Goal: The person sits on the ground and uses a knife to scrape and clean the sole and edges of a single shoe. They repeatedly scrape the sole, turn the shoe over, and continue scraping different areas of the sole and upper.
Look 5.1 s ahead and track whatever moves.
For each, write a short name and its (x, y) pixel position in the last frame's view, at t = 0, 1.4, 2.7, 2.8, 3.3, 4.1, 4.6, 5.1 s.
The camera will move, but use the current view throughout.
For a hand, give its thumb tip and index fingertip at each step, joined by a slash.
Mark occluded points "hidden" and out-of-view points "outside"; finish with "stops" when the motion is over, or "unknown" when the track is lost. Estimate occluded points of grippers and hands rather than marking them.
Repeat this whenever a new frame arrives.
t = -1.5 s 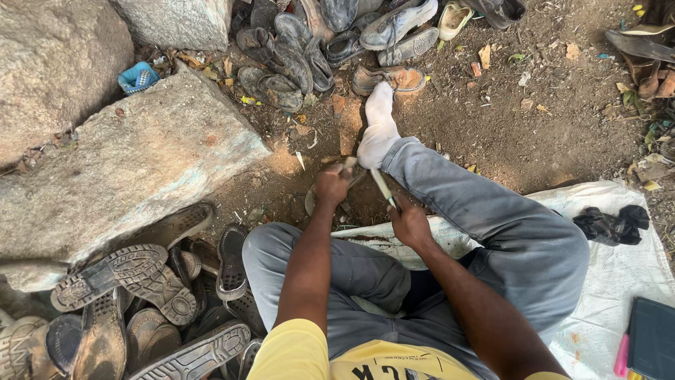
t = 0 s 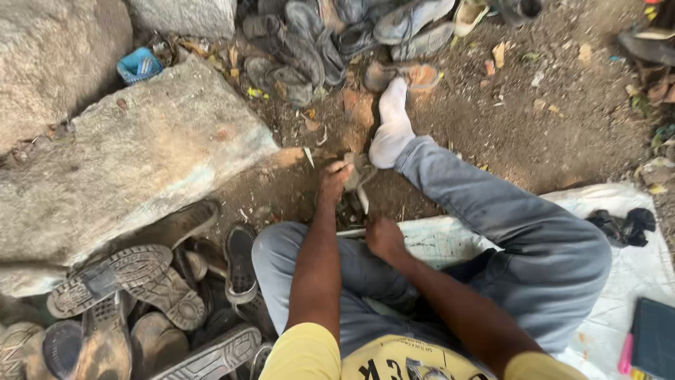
knife with blue handle: (364, 203) (366, 176) (360, 183) (361, 181) (353, 173) (361, 179) (355, 186) (353, 185)
worn brown sandal sole: (353, 185) (345, 168) (331, 163) (334, 164) (335, 158) (336, 160) (330, 156) (335, 162)
tan sandal upper with straps: (356, 168) (344, 144) (342, 146) (342, 145) (337, 141) (336, 142) (337, 143) (340, 147)
left hand: (351, 166)/(350, 165) (349, 159)/(342, 161) (346, 158)/(338, 148) (348, 159)/(340, 151) (345, 155)/(336, 155) (343, 153)/(334, 151) (342, 158)/(326, 149) (340, 156)/(341, 156)
right hand: (366, 222)/(370, 210) (364, 187)/(367, 174) (362, 198)/(364, 182) (364, 195)/(367, 178) (353, 186)/(356, 182) (363, 192)/(368, 188) (355, 203)/(359, 183) (353, 201)/(357, 177)

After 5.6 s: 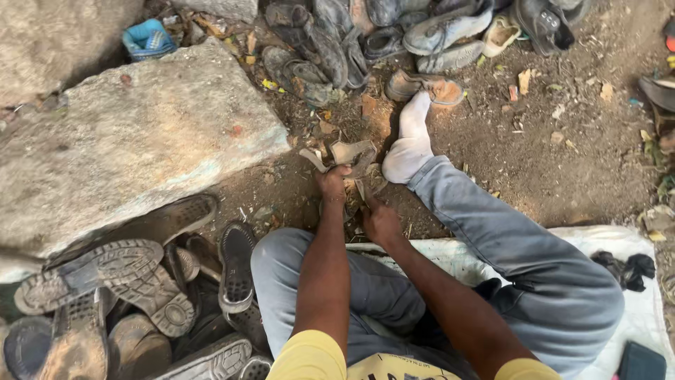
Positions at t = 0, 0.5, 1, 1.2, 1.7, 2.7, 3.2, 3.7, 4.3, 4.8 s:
knife with blue handle: (365, 195) (364, 198) (398, 206) (419, 226) (414, 231) (387, 228) (381, 216) (383, 225) (379, 242) (378, 241)
worn brown sandal sole: (358, 187) (354, 191) (382, 237) (382, 237) (373, 216) (383, 216) (379, 208) stops
tan sandal upper with straps: (350, 154) (348, 152) (320, 148) (339, 145) (665, 125) stops
left hand: (346, 169)/(342, 162) (343, 166)/(338, 161) (328, 154)/(323, 151) (374, 154)/(380, 142) (354, 230)/(351, 200) (373, 227)/(361, 218) (373, 222)/(361, 222) (372, 223)/(364, 221) (371, 218)/(362, 218) (369, 213)/(360, 213)
right hand: (363, 207)/(365, 181) (364, 217)/(367, 191) (396, 228)/(404, 207) (421, 254)/(426, 229) (412, 250)/(419, 228) (393, 244)/(394, 227) (383, 232)/(385, 224) (386, 241)/(385, 237) (384, 264)/(388, 240) (381, 256)/(381, 245)

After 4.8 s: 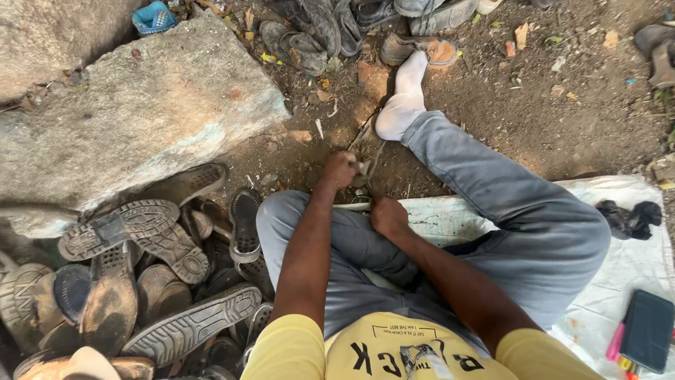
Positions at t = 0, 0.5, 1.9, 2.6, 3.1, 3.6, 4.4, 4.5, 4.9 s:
knife with blue handle: (369, 190) (374, 173) (364, 172) (357, 154) (358, 161) (386, 174) (378, 186) (378, 183) (393, 179)
left hand: (361, 166)/(354, 167) (326, 148)/(325, 158) (318, 139)/(323, 141) (315, 139)/(323, 137) (316, 138)/(325, 137) (336, 128)/(341, 141) (368, 179)/(348, 148) (371, 180)/(351, 148) (349, 162)/(333, 155)
right hand: (372, 203)/(373, 194) (378, 191)/(382, 170) (365, 189)/(365, 162) (358, 171)/(355, 143) (360, 179)/(360, 153) (394, 194)/(396, 170) (386, 202)/(379, 178) (386, 201)/(377, 177) (410, 200)/(414, 192)

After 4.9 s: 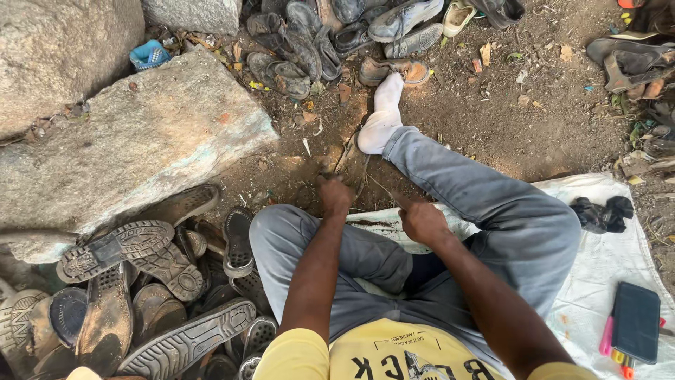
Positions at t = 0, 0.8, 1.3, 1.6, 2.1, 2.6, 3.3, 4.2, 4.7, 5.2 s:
knife with blue handle: (387, 193) (390, 190) (386, 189) (387, 191) (382, 189) (373, 169) (368, 182) (388, 166) (377, 163) (375, 155)
worn brown sandal sole: (348, 171) (356, 169) (342, 164) (299, 146) (239, 184) hidden hidden hidden hidden hidden
dusty olive strapped sandal: (278, 75) (278, 75) (278, 75) (278, 75) (278, 75) (278, 75) (305, 77) (356, 146) (355, 140) (354, 140)
left hand: (345, 179)/(330, 172) (406, 129)/(406, 123) (327, 195)/(324, 198) (303, 156)/(297, 150) (218, 222)/(219, 212) (323, 146)/(317, 139) (311, 95)/(306, 86) (354, 165)/(355, 142) (354, 154)/(347, 137) (356, 160)/(352, 151)
right hand: (404, 213)/(407, 206) (400, 213)/(401, 211) (399, 214)/(393, 187) (399, 209)/(395, 191) (392, 208)/(388, 187) (383, 191)/(384, 174) (387, 194)/(383, 175) (391, 181)/(397, 174) (383, 174)/(386, 161) (381, 166)/(387, 165)

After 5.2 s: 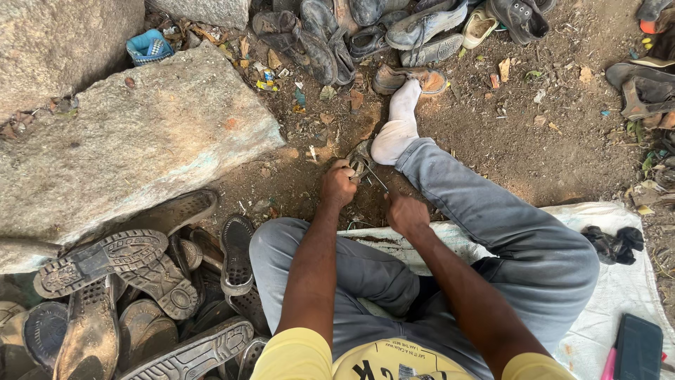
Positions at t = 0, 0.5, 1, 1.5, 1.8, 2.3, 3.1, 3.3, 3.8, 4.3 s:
knife with blue handle: (380, 182) (380, 188) (373, 187) (370, 190) (365, 189) (364, 199) (360, 206) (360, 217) (368, 217) (371, 216)
dusty olive strapped sandal: (355, 163) (357, 167) (356, 164) (357, 163) (358, 163) (358, 167) (361, 173) (361, 171) (365, 179) (368, 179)
left hand: (356, 182)/(353, 173) (354, 180)/(353, 178) (355, 178)/(352, 174) (354, 176)/(349, 173) (356, 177)/(352, 170) (359, 174)/(355, 178) (364, 184)/(358, 181) (364, 180)/(362, 176) stops
right hand: (386, 195)/(391, 192) (391, 206)/(392, 199) (379, 196)/(382, 196) (375, 203)/(370, 207) (368, 200)/(366, 205) (365, 210)/(362, 219) (362, 212)/(364, 217) (364, 230)/(364, 234) (366, 221)/(361, 228) (372, 222)/(366, 224)

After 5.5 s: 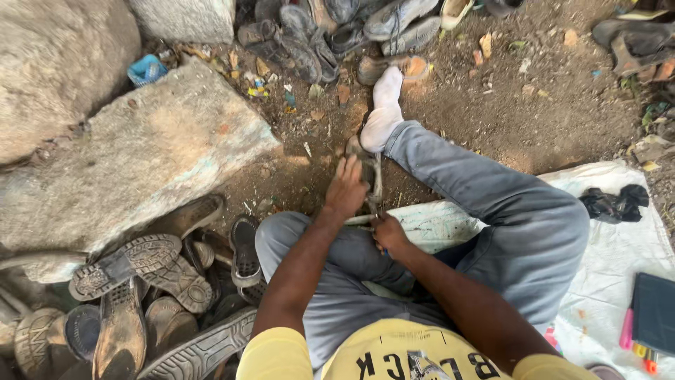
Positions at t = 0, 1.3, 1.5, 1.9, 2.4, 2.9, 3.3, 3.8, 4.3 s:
knife with blue handle: (376, 211) (377, 174) (376, 176) (372, 177) (363, 185) (360, 175) (358, 185) (362, 187) (371, 183)
dusty olive strapped sandal: (365, 169) (339, 160) (339, 158) (341, 155) (340, 155) (342, 154) (342, 153) (341, 154) (345, 162)
left hand: (361, 191)/(358, 191) (369, 161)/(362, 155) (368, 160)/(365, 154) (367, 157)/(361, 152) (361, 152)/(352, 157) (361, 152)/(357, 151) (360, 149)/(357, 151) (360, 146)/(357, 143) (354, 175)/(349, 159)
right hand: (371, 221)/(370, 226) (378, 176)/(384, 176) (379, 184)/(381, 189) (370, 189)/(375, 191) (358, 189)/(363, 187) (356, 179)/(358, 188) (353, 188)/(356, 186) (358, 197)/(361, 197) (374, 195)/(380, 189)

